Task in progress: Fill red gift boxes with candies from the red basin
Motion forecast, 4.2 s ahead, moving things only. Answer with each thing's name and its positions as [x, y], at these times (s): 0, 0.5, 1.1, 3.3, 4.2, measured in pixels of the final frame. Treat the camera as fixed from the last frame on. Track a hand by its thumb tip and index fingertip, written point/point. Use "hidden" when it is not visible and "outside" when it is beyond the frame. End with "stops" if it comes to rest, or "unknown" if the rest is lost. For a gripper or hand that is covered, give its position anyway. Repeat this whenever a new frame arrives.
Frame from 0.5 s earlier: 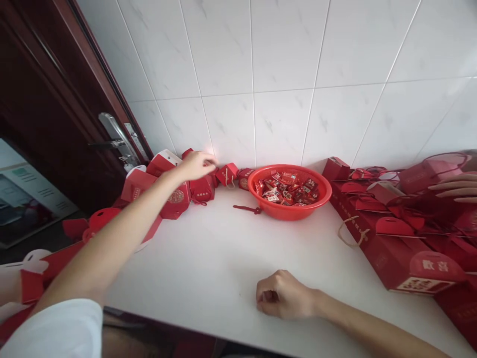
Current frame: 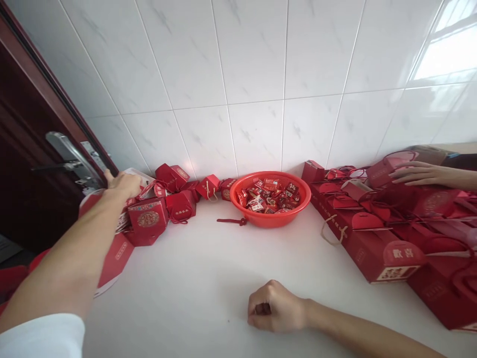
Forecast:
red gift box with rounded flaps and cream label: [165, 183] [202, 179] [285, 251] [267, 248] [267, 249]
right hand: [251, 326]/[253, 329] [256, 281]/[258, 285] [291, 233]/[308, 244] [287, 232]/[292, 248] [284, 234]/[290, 248]

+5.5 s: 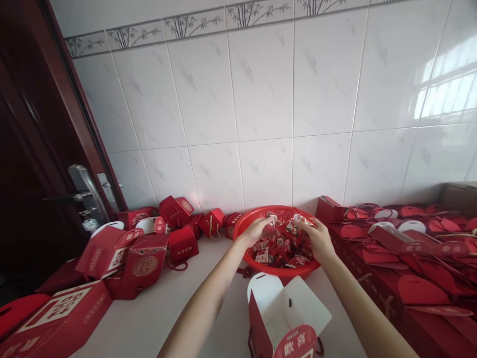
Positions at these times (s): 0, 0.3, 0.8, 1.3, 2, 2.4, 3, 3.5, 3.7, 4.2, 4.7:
handful of wrapped candies: [300, 221] [300, 225] [289, 228] [302, 227] [300, 228] stops
left hand: [276, 216]/[280, 224] [271, 215]/[275, 220] [277, 219]/[282, 233] [264, 228]/[272, 230] [264, 246]/[267, 245] unknown
right hand: [293, 219]/[299, 218] [295, 222]/[301, 218] [288, 225]/[294, 230] [300, 220]/[305, 226] [299, 221]/[305, 227] [298, 221]/[304, 227] [297, 220]/[302, 226] [296, 220]/[302, 227] [296, 221]/[302, 227] [296, 220]/[301, 226] [293, 221]/[298, 227]

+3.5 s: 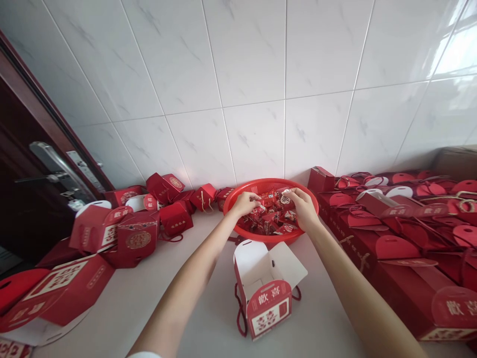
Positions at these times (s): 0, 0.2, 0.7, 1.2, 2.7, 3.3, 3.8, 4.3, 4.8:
left hand: [260, 205]/[263, 204] [262, 201]/[265, 200] [260, 196]/[263, 191] [266, 197]/[265, 191] [267, 214]/[269, 209] [273, 198]/[273, 185] [275, 201]/[278, 195] [262, 220]/[266, 214] [268, 232]/[272, 228]

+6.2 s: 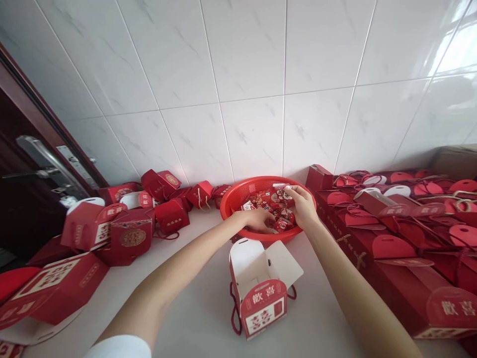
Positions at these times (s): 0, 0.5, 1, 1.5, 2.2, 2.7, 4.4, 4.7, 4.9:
red gift box with rounded flaps and cream label: [259, 291] [259, 291] [259, 291] [259, 291] [259, 291] [260, 296] [265, 301] stops
handful of wrapped candies: [283, 193] [283, 194] [284, 192] [284, 192] [276, 197] [255, 250] [256, 316] [256, 316] hidden
left hand: [271, 236]/[272, 232] [265, 231]/[274, 229] [268, 202]/[269, 204] [263, 197]/[269, 196] [253, 205]/[260, 195] [238, 261]/[245, 257] unknown
right hand: [283, 187]/[288, 191] [283, 187]/[288, 191] [284, 186]/[288, 190] [284, 186]/[287, 190] [275, 190]/[279, 195] [249, 250]/[255, 255] [280, 334]/[294, 337] [283, 346]/[278, 283] [280, 342]/[273, 277]

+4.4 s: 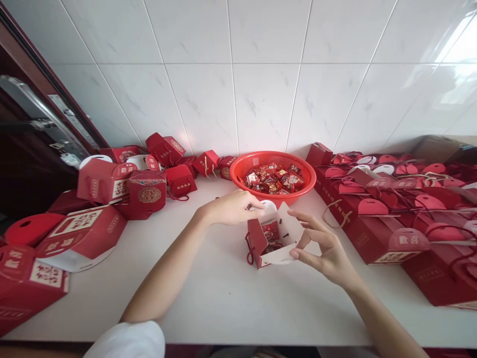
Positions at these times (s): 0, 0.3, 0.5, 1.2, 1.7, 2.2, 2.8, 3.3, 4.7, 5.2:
red gift box with rounded flaps and cream label: [272, 240] [271, 241] [270, 241] [272, 244] [275, 246] [272, 247] [283, 248] [310, 245] hidden hidden
right hand: [289, 251]/[298, 255] [290, 259]/[288, 222] [288, 257]/[284, 219] [289, 238]/[288, 221] [294, 224]/[282, 224] [320, 220]/[319, 225] [286, 226]/[284, 223] [291, 197]/[298, 200] unknown

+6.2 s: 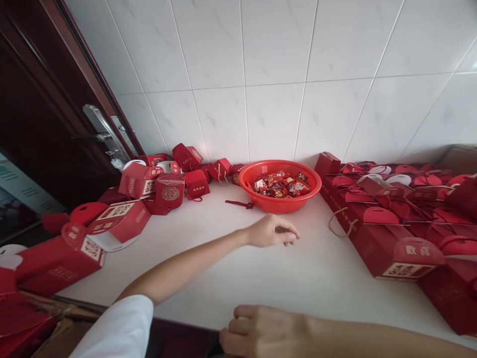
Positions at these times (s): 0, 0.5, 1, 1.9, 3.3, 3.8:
small red gift box with gold lettering: [197, 184] [196, 184] [221, 196] [285, 227] [264, 236] [259, 238]
left hand: [295, 236]/[297, 239] [202, 170]/[202, 168] unknown
right hand: outside/[232, 356] [228, 334]/[232, 321] [267, 241]/[261, 240] [286, 225]/[290, 210] [280, 241]/[279, 209] [275, 242]/[275, 214]

